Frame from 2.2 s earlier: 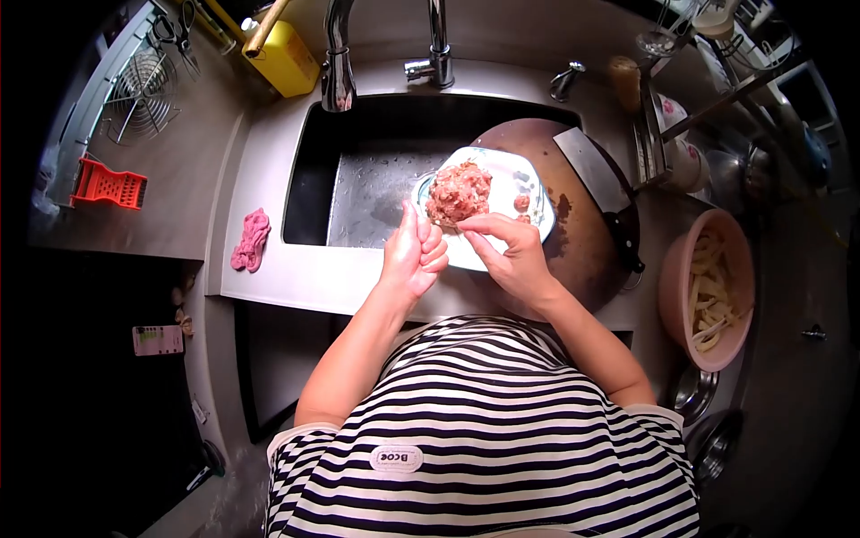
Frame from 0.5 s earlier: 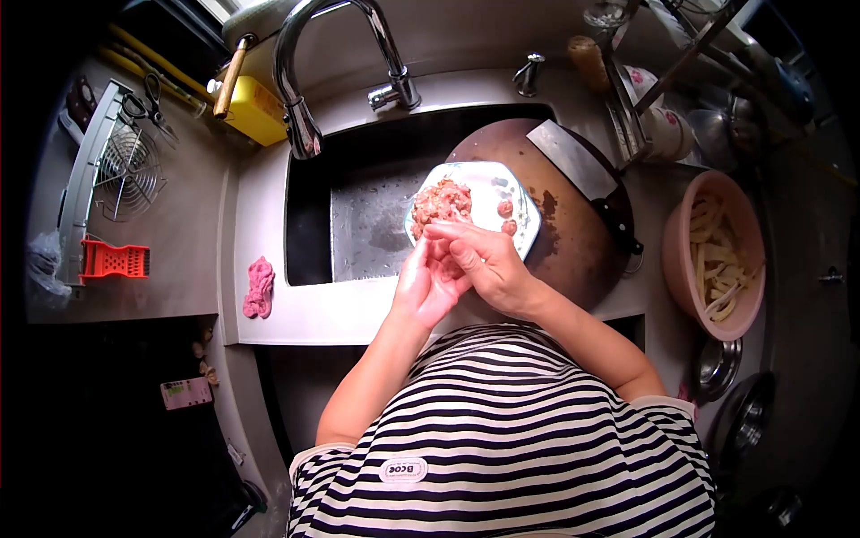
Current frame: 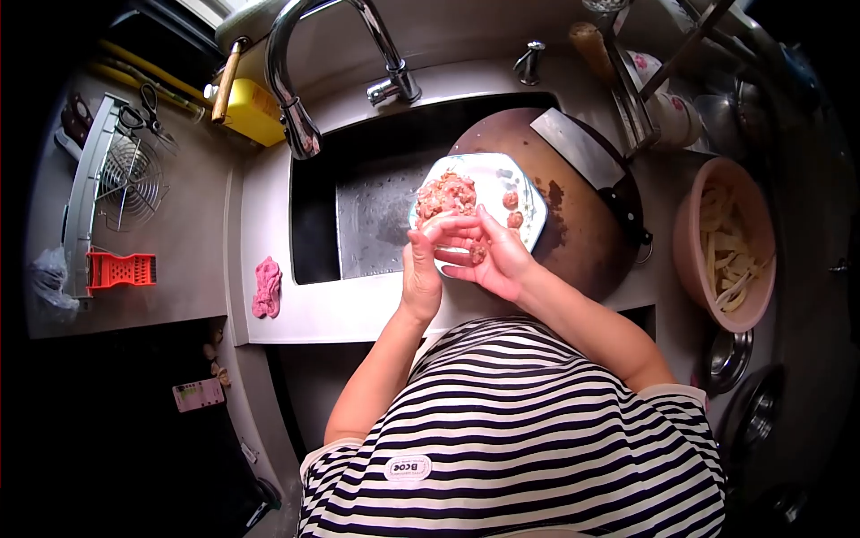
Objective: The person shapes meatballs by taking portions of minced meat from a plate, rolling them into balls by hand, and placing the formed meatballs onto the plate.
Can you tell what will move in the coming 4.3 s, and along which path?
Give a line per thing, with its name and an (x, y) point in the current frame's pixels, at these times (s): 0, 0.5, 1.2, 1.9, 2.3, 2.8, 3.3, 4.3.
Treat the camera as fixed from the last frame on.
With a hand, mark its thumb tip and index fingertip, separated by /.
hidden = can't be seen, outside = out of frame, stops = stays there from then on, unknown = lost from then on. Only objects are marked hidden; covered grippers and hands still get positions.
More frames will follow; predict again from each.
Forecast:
left hand: (406, 230)/(471, 229) (423, 228)/(460, 233) (397, 213)/(438, 207) (455, 236)/(464, 269) (438, 228)/(461, 240) (422, 223)/(434, 266) (459, 232)/(460, 230) (395, 214)/(437, 212)
right hand: (482, 205)/(447, 225) (467, 226)/(439, 255) (478, 217)/(477, 249) (490, 215)/(459, 233) (500, 200)/(502, 245) (472, 238)/(454, 243) (501, 202)/(457, 215) (501, 210)/(464, 224)

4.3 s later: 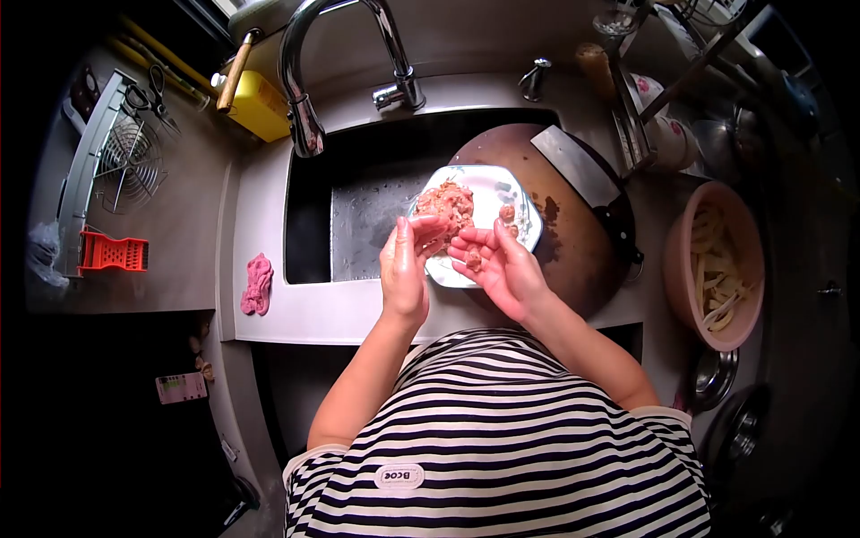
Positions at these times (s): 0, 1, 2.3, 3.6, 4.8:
small minced meat ball: (473, 260) (477, 275) hidden (491, 196) (491, 195)
left hand: (397, 219)/(438, 220) (393, 223)/(432, 222) (432, 235)/(457, 247) (409, 247)/(411, 254) (409, 247)/(409, 254)
right hand: (499, 222)/(462, 233) (486, 234)/(456, 246) (431, 290)/(427, 277) (497, 196)/(486, 191) (501, 189)/(496, 191)

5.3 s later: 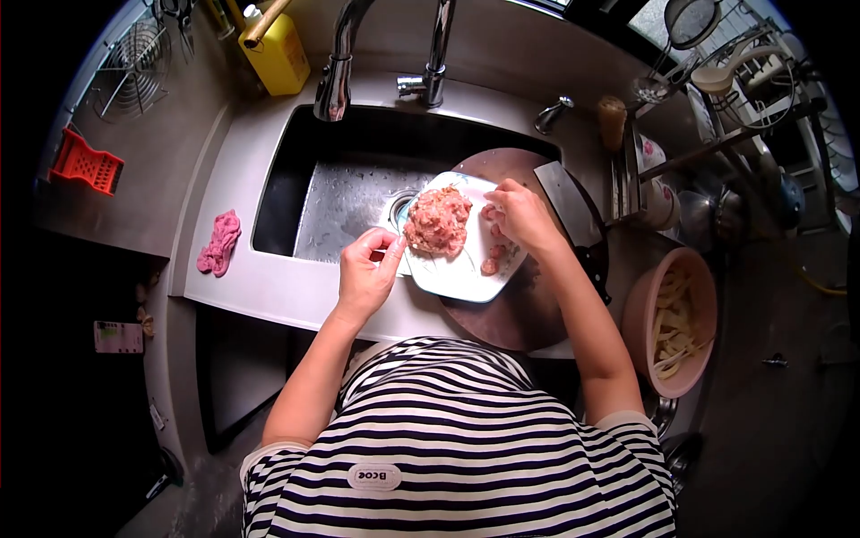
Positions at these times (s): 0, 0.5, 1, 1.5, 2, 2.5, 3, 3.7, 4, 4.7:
small minced meat ball: hidden hidden hidden hidden hidden hidden hidden (418, 217) (429, 240) (425, 261)
left hand: (402, 240)/(401, 247) (428, 232)/(437, 239) (428, 225)/(457, 236) (411, 213)/(419, 262) (414, 211)/(453, 217) (401, 221)/(412, 220) (404, 222)/(411, 220) (397, 224)/(405, 226) (399, 237)/(414, 241) (412, 231)/(427, 233)
right hand: (495, 210)/(491, 208) (502, 212)/(496, 201) (457, 264)/(452, 252) (468, 266)/(465, 257) (476, 239)/(469, 261) (501, 212)/(492, 208) (449, 236)/(440, 215) (426, 224)/(424, 213) (437, 245)/(434, 235) (447, 269)/(448, 259)

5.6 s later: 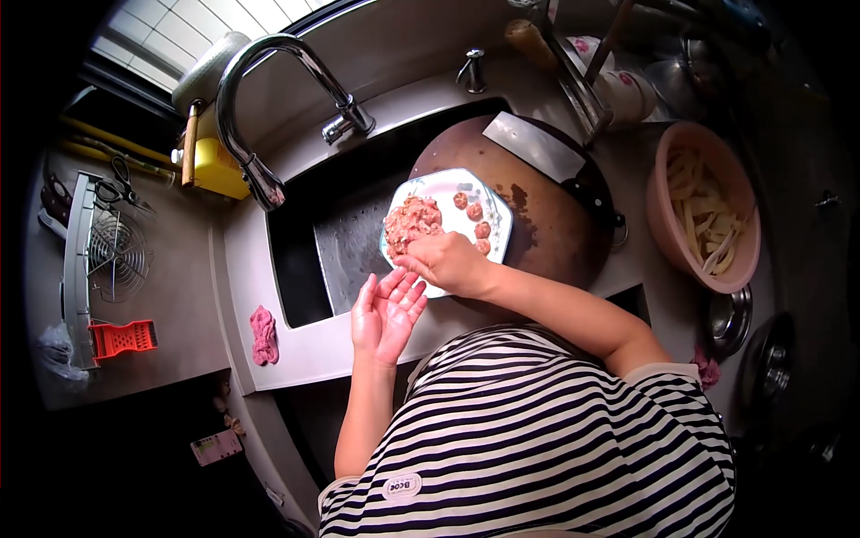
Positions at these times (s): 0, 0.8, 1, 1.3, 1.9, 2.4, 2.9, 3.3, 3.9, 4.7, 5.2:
small minced meat ball: hidden hidden hidden hidden hidden hidden (412, 256) (422, 260) (437, 265) (439, 269) (441, 272)
left hand: (368, 277)/(402, 270) (376, 262)/(403, 255) (389, 260)/(410, 247) (363, 264)/(388, 290) (364, 255)/(408, 248) (363, 256)/(401, 271) (336, 253)/(379, 246) (362, 251)/(393, 281) (376, 265)/(425, 244) (380, 249)/(398, 287) (376, 257)/(413, 244)
right hand: (401, 263)/(418, 265) (416, 290)/(411, 278) (414, 280)/(412, 262) (417, 306)/(410, 281) (434, 238)/(437, 270) (411, 288)/(400, 272) (436, 234)/(410, 246) (421, 271)/(407, 247) (437, 223)/(414, 247) (436, 233)/(412, 254) (448, 222)/(413, 250)

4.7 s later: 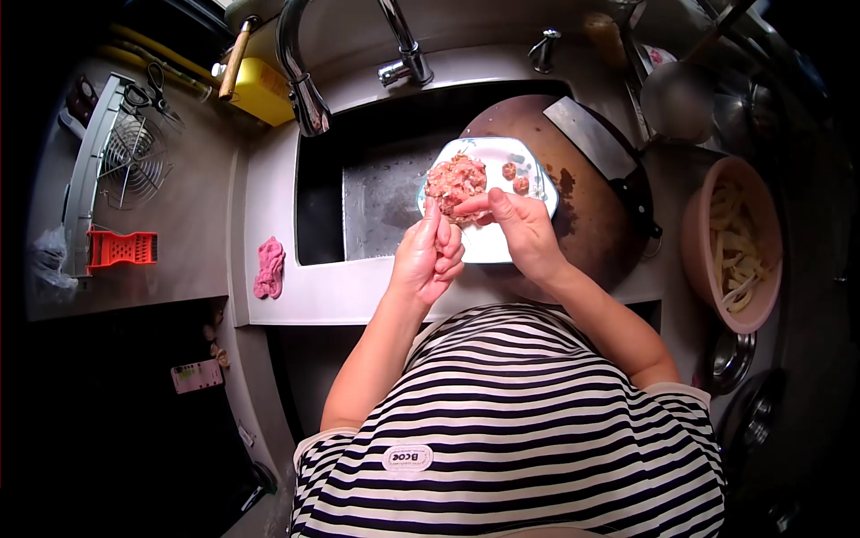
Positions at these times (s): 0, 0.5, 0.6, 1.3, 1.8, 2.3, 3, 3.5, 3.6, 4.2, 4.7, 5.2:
small minced meat ball: (479, 233) (480, 236) (478, 234) (483, 242) hidden hidden hidden (504, 235) stops
small portion of minced meat: hidden hidden hidden hidden hidden hidden hidden hidden hidden (455, 163) (462, 183) (448, 182)
left hand: (425, 198)/(436, 240) (426, 202)/(463, 200) (409, 196)/(448, 197) (470, 225)/(497, 232) (440, 213)/(468, 221) (505, 243)/(512, 227) (485, 253)/(488, 239) (451, 232)/(453, 225) (446, 227)/(450, 223) (426, 219)/(436, 215) (462, 199)/(457, 179) (432, 189)/(431, 173)
right hand: (495, 192)/(460, 210) (500, 187)/(458, 207) (503, 186)/(454, 199) (499, 201)/(460, 216) (459, 258)/(451, 246) (554, 190)/(541, 189) (473, 198)/(469, 161) (472, 171)/(467, 161) (472, 158)/(468, 144) (453, 159)/(452, 153) (464, 189)/(462, 182) (472, 184)/(457, 174)

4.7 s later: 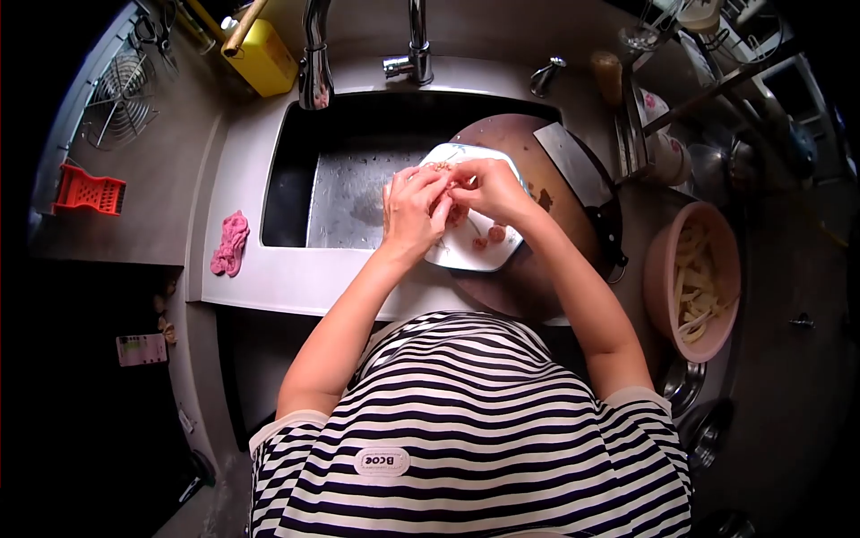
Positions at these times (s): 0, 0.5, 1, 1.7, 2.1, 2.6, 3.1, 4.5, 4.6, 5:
small portion of minced meat: (450, 186) (441, 181) (444, 203) (451, 178) hidden hidden hidden (200, 456) (217, 428) hidden
left hand: (447, 201)/(446, 180) (423, 185)/(425, 170) (439, 201)/(442, 194) (431, 186)/(430, 164) (412, 178)/(443, 187) (336, 177)/(356, 213) (410, 199)/(473, 205) (188, 492)/(177, 449) (192, 448)/(193, 414) (345, 281)/(387, 260)
right hand: (451, 192)/(449, 185) (466, 187)/(452, 175) (450, 204)/(443, 201) (478, 178)/(473, 173) (428, 253)/(414, 230) (423, 286)/(418, 270) (439, 241)/(434, 206) (395, 393)/(378, 379) (389, 389)/(375, 376) (376, 317)/(361, 291)

